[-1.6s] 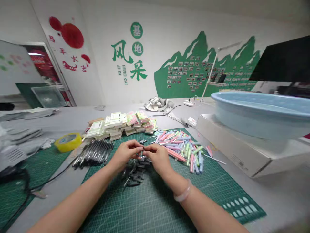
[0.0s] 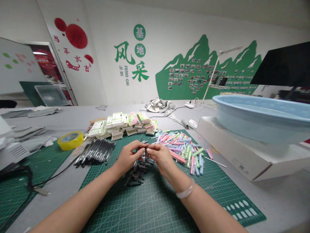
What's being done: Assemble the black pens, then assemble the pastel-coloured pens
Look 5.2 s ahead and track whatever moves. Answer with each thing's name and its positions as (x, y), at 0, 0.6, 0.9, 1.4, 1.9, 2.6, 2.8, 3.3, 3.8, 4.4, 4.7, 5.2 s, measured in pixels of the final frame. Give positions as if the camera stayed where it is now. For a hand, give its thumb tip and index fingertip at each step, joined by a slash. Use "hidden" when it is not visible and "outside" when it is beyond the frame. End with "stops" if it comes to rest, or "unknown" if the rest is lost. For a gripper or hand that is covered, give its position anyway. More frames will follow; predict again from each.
black pen clip: (146, 148) (126, 149) hidden hidden hidden hidden hidden hidden hidden hidden hidden hidden
clear pen cap: (146, 153) (125, 152) hidden hidden hidden hidden hidden hidden hidden hidden hidden hidden
clear pen cap: hidden hidden (136, 169) (141, 154) (147, 149) (142, 152) (143, 153) (143, 154) (144, 153) (144, 154) (146, 154) (125, 136)
black pen clip: hidden hidden hidden hidden (132, 139) (140, 145) (142, 148) (144, 150) (144, 149) (145, 150) (146, 150) (125, 134)
left hand: (146, 150)/(150, 147) (127, 148)/(126, 149) (125, 147)/(128, 145) (138, 146)/(137, 144) (133, 140)/(134, 140) (140, 147)/(139, 145) (143, 151)/(140, 148) (144, 152)/(143, 150) (142, 150)/(143, 149) (143, 150)/(145, 149) (145, 151)/(147, 152) (126, 139)/(127, 137)
right hand: (148, 150)/(147, 149) (138, 176)/(135, 172) (139, 173)/(139, 169) (142, 156)/(142, 151) (148, 148)/(147, 148) (145, 151)/(146, 150) (144, 154)/(145, 151) (143, 155)/(146, 153) (146, 154)/(144, 150) (145, 155)/(145, 152) (145, 155)/(147, 154) (138, 167)/(137, 165)

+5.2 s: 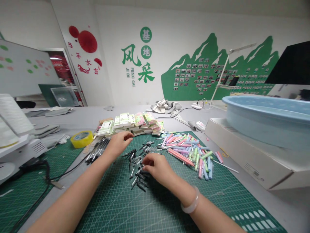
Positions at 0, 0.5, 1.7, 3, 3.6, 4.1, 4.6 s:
clear pen cap: hidden hidden (158, 152) (154, 150) (151, 153) (152, 151) (154, 149)
black pen clip: hidden hidden hidden (143, 146) (146, 147) (152, 146) (154, 146)
left hand: (133, 140)/(135, 138) (127, 155)/(128, 154) (138, 149)/(140, 149) (144, 149)/(144, 149) (146, 148)/(146, 146) (150, 148)/(155, 144) (153, 151)/(156, 145)
right hand: (145, 167)/(144, 165) (149, 170)/(147, 167) (160, 154)/(158, 153) (155, 148)/(154, 149) stops

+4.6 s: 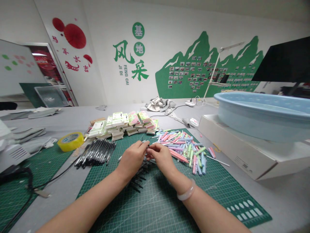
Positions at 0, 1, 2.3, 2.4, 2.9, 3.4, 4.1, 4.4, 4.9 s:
clear pen cap: hidden hidden hidden hidden (148, 154) (149, 149) (149, 147) stops
black pen clip: hidden hidden hidden hidden (142, 148) (147, 147) (146, 145) stops
left hand: (147, 150)/(150, 144) (147, 150)/(151, 149) (135, 145)/(138, 143) (136, 144)/(140, 145) (142, 149)/(141, 149) (147, 149)/(148, 149) (147, 146)/(145, 144) (148, 146)/(146, 144) (148, 145)/(148, 143)
right hand: (147, 150)/(148, 151) (150, 150)/(150, 152) (149, 157)/(150, 157) (149, 156)/(149, 157) (150, 154)/(150, 155) (150, 147)/(151, 147) (150, 146)/(150, 144) stops

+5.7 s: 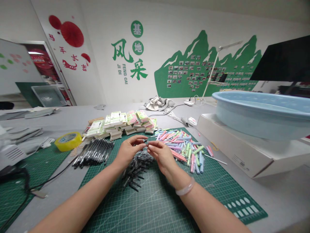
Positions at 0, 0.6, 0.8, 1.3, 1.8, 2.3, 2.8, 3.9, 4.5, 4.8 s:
clear pen cap: (147, 146) (146, 149) (146, 149) (146, 150) (137, 154) hidden hidden hidden hidden hidden
black pen clip: (146, 142) (147, 144) (148, 145) (148, 145) (137, 151) hidden hidden hidden hidden hidden
clear pen cap: hidden hidden hidden hidden hidden (144, 156) (148, 149) (145, 150) stops
black pen clip: hidden hidden hidden hidden hidden hidden (137, 148) (144, 145) (144, 141) (146, 144)
left hand: (146, 145)/(147, 139) (147, 146)/(149, 141) (147, 145)/(150, 141) (147, 145)/(149, 144) (136, 154)/(137, 152) (141, 150)/(140, 148) (138, 150)/(140, 149) (143, 146)/(142, 143) (143, 143)/(144, 139) (146, 146)/(146, 143)
right hand: (149, 147)/(150, 144) (147, 149)/(149, 147) (147, 150)/(149, 146) (146, 151)/(149, 147) (148, 166)/(145, 164) (145, 159)/(146, 156) (148, 148)/(148, 149) stops

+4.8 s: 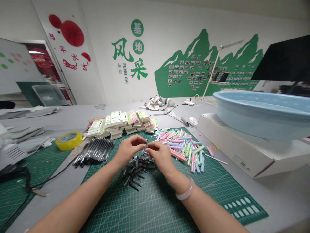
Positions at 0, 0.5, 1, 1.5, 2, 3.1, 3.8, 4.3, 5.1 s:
clear pen cap: (146, 148) (146, 150) (147, 150) (149, 150) (132, 146) hidden hidden hidden hidden
black pen clip: (146, 143) (146, 145) (148, 146) (149, 147) (133, 144) hidden hidden hidden hidden
pink pastel pen: hidden hidden hidden hidden hidden (172, 154) (171, 159) (170, 162) (173, 174)
left hand: (146, 145)/(146, 143) (146, 147)/(146, 145) (147, 147)/(148, 145) (150, 148)/(148, 153) (132, 145)/(132, 145) (134, 144)/(137, 142) (137, 150)/(140, 149) (135, 148)/(138, 147) (137, 149)/(139, 150)
right hand: (147, 149)/(146, 148) (147, 151)/(148, 149) (148, 151)/(149, 149) (146, 151)/(149, 150) (143, 176)/(140, 173) (146, 161)/(147, 161) (165, 148)/(164, 148) (174, 155)/(173, 154) (163, 159)/(161, 159)

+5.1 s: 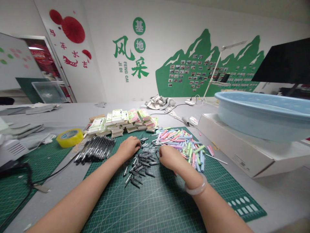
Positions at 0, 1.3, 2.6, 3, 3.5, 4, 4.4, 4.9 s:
clear pen cap: (159, 154) (150, 147) (151, 147) (142, 134) hidden hidden hidden hidden
clear pen cap: hidden hidden hidden hidden (150, 165) (149, 149) (151, 146) (150, 148)
left hand: (139, 147)/(140, 148) (148, 146)/(154, 139) (150, 145)/(156, 140) (140, 139)/(143, 134) (143, 146)/(144, 145) (148, 148)/(148, 148) (135, 139)/(134, 140) (140, 140)/(139, 140)
right hand: (164, 158)/(162, 158) (151, 147)/(150, 146) (152, 147)/(151, 145) (150, 153)/(149, 149) (152, 170)/(152, 165) (151, 151)/(149, 147) stops

